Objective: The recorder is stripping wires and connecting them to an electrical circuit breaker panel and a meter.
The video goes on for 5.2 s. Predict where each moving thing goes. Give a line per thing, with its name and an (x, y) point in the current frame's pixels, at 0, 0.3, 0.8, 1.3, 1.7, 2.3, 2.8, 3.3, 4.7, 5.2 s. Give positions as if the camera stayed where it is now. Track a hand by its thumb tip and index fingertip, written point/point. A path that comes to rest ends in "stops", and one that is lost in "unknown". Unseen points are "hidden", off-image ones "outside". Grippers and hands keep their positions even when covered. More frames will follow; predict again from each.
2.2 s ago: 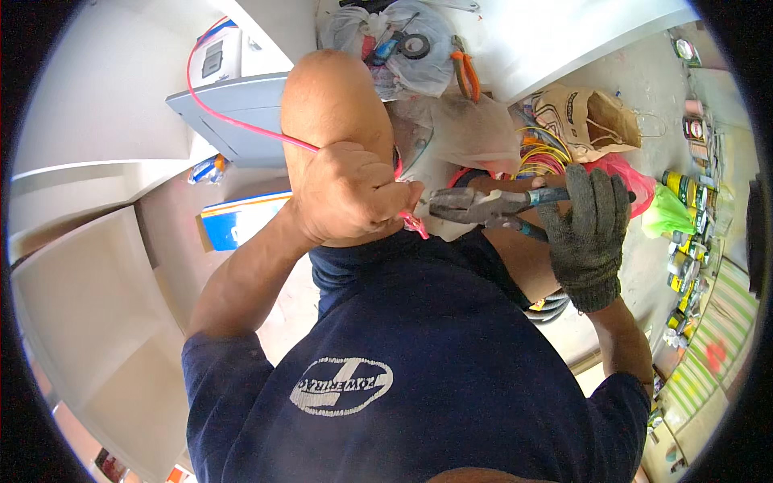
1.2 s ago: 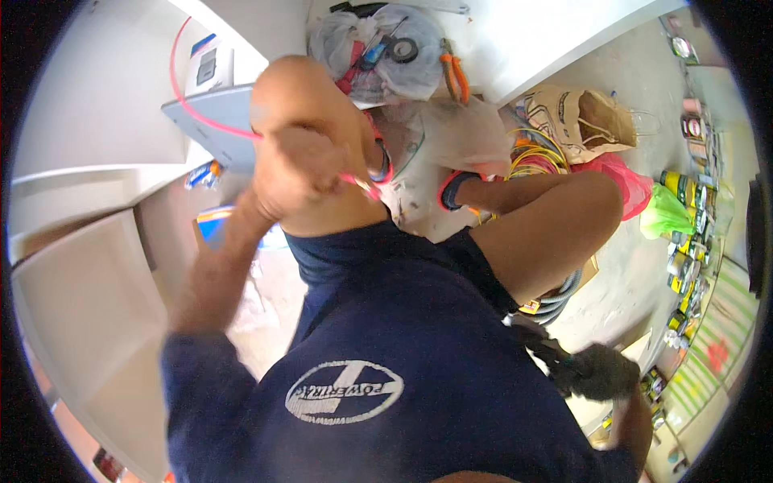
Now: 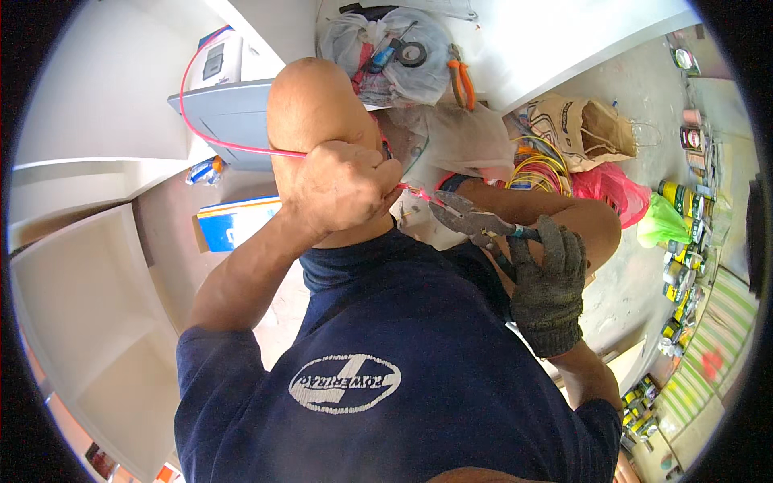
red insulated wire: (215, 141) (217, 140) (219, 122) (217, 142) (216, 142) (218, 150) (216, 160) (224, 155) (195, 127) (200, 139)
black-handled combination pliers: (489, 229) (487, 234) (466, 266) (482, 219) (482, 213) (497, 202) (476, 148) (440, 144) (427, 91) (434, 79)
left hand: (393, 189)/(377, 181) (395, 190)/(379, 183) (392, 200)/(380, 197) (430, 179)/(401, 175) (431, 171)/(400, 170) (456, 192)/(427, 172) (471, 152)/(424, 133) (489, 133)/(430, 117) (402, 19)/(398, 18) (381, 21)/(358, 38)
right hand: (520, 263)/(518, 234) (511, 265)/(518, 238) (498, 334)/(488, 321) (503, 264)/(500, 232) (510, 258)/(503, 227) (548, 234)/(543, 211) (535, 204)/(543, 189) (469, 224)/(462, 206) (428, 33)/(410, 28) (390, 17)/(391, 1)

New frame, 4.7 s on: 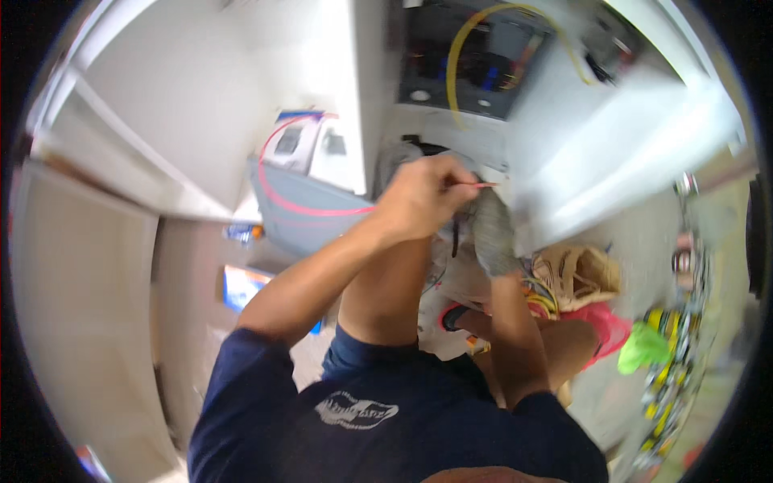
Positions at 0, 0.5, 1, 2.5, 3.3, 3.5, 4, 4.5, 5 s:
red insulated wire: (296, 209) (293, 219) (370, 238) (493, 134) (446, 199) (449, 199) (459, 199) stops
left hand: (470, 191)/(466, 187) (456, 187)/(435, 194) (275, 181)/(269, 186) (452, 71)/(437, 62) (596, 101)/(596, 102) (592, 103)/(592, 105) (590, 101)/(593, 106) (593, 98)/(595, 105) (598, 97)/(594, 97)
right hand: (477, 193)/(464, 184) (461, 185)/(464, 171) (685, 243)/(676, 203) (581, 121)/(584, 108) (657, 116)/(663, 82) (663, 111)/(672, 77) (661, 112)/(658, 83) stops

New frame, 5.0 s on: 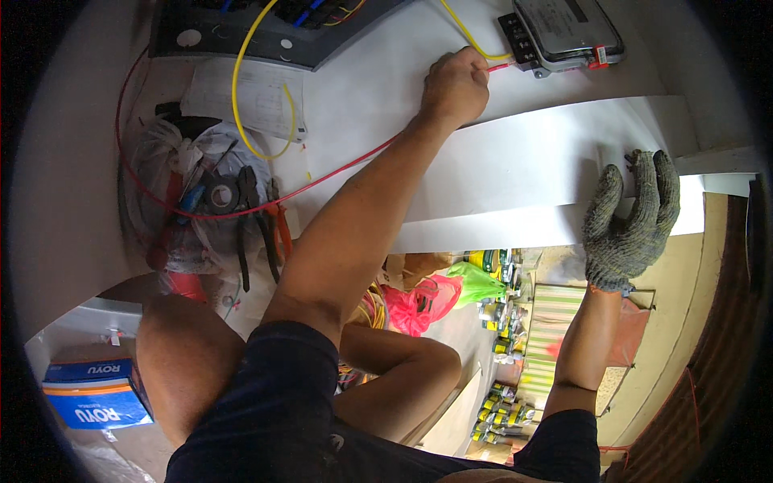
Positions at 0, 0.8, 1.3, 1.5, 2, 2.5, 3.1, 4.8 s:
red insulated wire: (242, 213) (215, 222) (272, 306) (338, 377) (149, 307) (187, 291) (176, 303) (224, 358)
orange-handled cutting pliers: (280, 220) (280, 220) (280, 220) (276, 213) (318, 251) (377, 300) (395, 313) (403, 315)
right hand: (618, 170)/(640, 154) (626, 174)/(646, 158) (340, 222)/(355, 203) (271, 225)/(282, 223) (271, 214)/(284, 208) (359, 358)/(357, 322) (374, 385)/(388, 332) (375, 370)/(381, 336)

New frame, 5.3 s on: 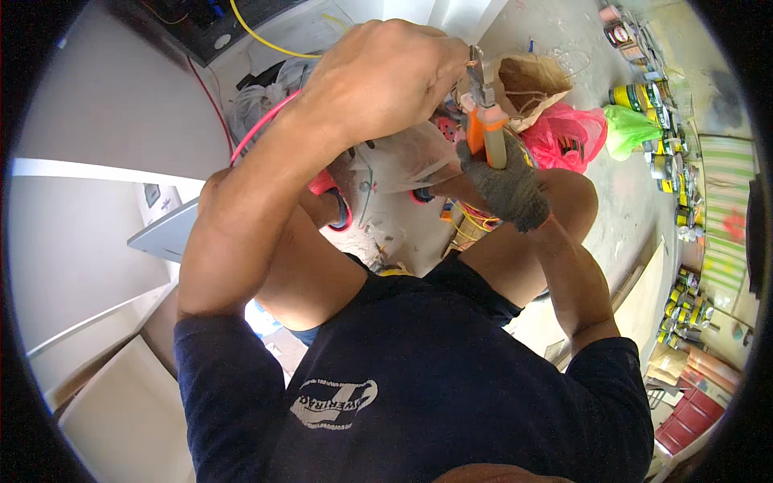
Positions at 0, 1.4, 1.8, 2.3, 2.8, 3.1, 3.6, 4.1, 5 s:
red insulated wire: (244, 142) (256, 150) (250, 152) (246, 146) (246, 151) (248, 149) (283, 132) (278, 121) (256, 98)
orange-handled cutting pliers: (487, 115) (471, 124) (479, 123) (468, 137) (477, 127) (475, 125) (408, 120) (363, 82) hidden
left hand: (453, 70)/(451, 61) (447, 76)/(439, 76) (446, 75)/(442, 75) (435, 71)/(434, 71) (446, 73)/(446, 75) (439, 75)/(436, 78) outside outside outside
right hand: (460, 156)/(465, 135) (473, 168)/(472, 148) (475, 180)/(466, 144) (464, 188)/(458, 168) (460, 191)/(456, 166) (469, 171)/(470, 154) (411, 151)/(414, 135) (357, 90)/(353, 61) outside

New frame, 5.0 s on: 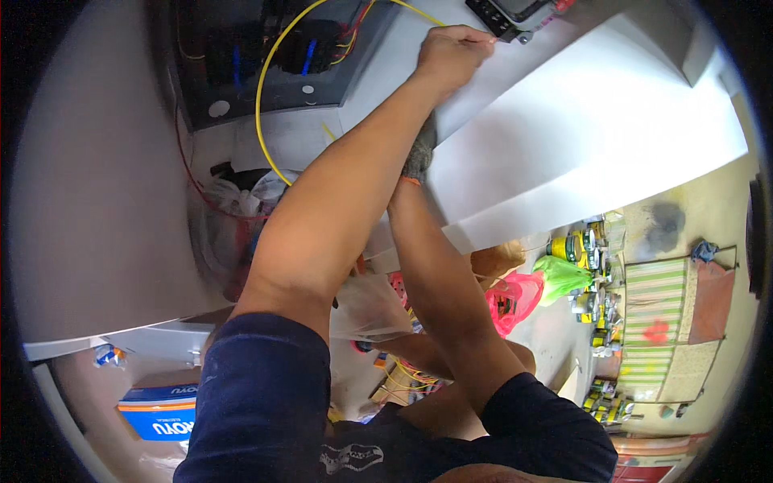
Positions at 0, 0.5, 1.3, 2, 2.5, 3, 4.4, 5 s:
red insulated wire: (236, 217) (253, 208) (256, 207) (270, 197) (319, 179) (370, 163) (259, 207) (269, 208)
left hand: (491, 48)/(490, 43) (497, 44)/(495, 42) (490, 57)/(474, 57) (501, 54)/(489, 60) unknown
right hand: (383, 109)/(383, 110) (392, 107)/(387, 106) (409, 105)/(400, 99) unknown

